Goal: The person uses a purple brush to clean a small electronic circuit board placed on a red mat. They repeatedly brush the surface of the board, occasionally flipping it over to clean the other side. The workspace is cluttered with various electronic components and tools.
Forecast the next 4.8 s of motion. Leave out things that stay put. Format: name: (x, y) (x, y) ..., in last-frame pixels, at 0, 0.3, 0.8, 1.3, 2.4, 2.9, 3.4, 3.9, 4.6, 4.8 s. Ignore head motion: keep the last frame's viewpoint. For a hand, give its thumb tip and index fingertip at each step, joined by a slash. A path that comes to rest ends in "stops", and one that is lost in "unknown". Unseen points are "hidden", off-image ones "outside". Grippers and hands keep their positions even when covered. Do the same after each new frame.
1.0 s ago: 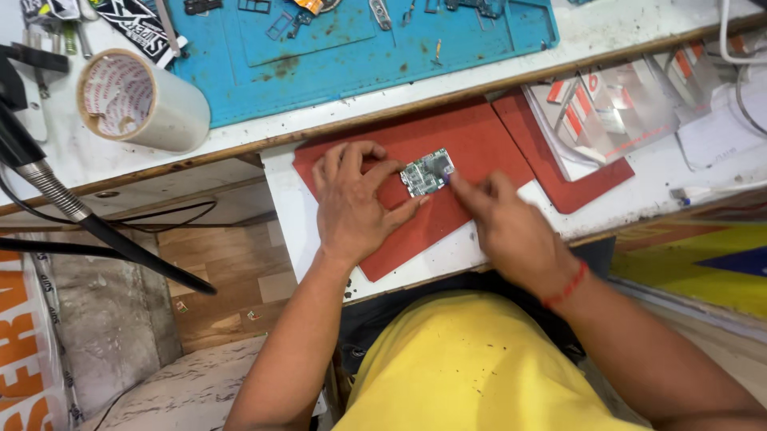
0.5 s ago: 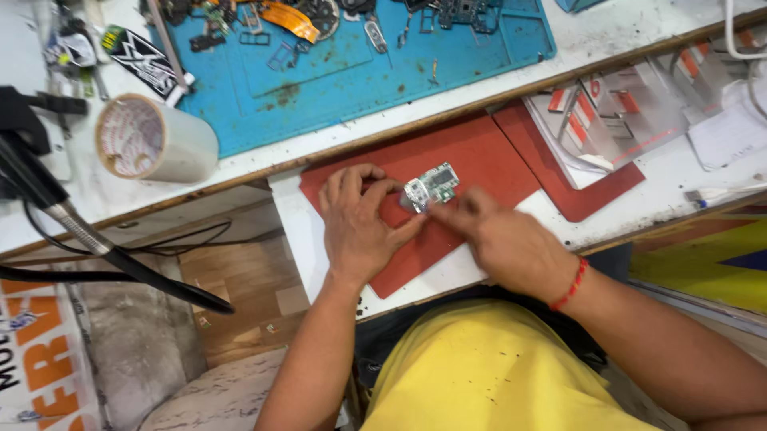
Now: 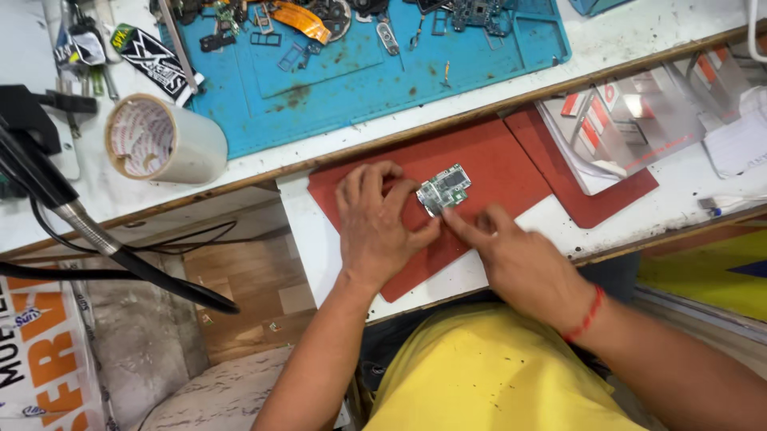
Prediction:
small green circuit board: (443, 190) (449, 190) (442, 198) (413, 201) (411, 202) stops
purple brush: (440, 211) (447, 213) (440, 211) (407, 223) (432, 179) (434, 178) (425, 191) (438, 210) (414, 208) (420, 189)
left hand: (434, 219)/(414, 187) (440, 219)/(403, 180) (438, 222)/(417, 196) (408, 236)/(378, 211) (415, 232)/(380, 206) (415, 234)/(383, 209) (417, 232)/(384, 209) (418, 235)/(386, 213) (410, 235)/(380, 212) (408, 237)/(381, 214)
right hand: (492, 250)/(444, 207) (500, 253)/(456, 209) (483, 249)/(445, 208) (466, 252)/(415, 218) (475, 214)/(440, 176) (474, 213)/(445, 179) (471, 223)/(434, 191) (482, 244)/(443, 209) (458, 237)/(417, 206) (461, 222)/(426, 185)

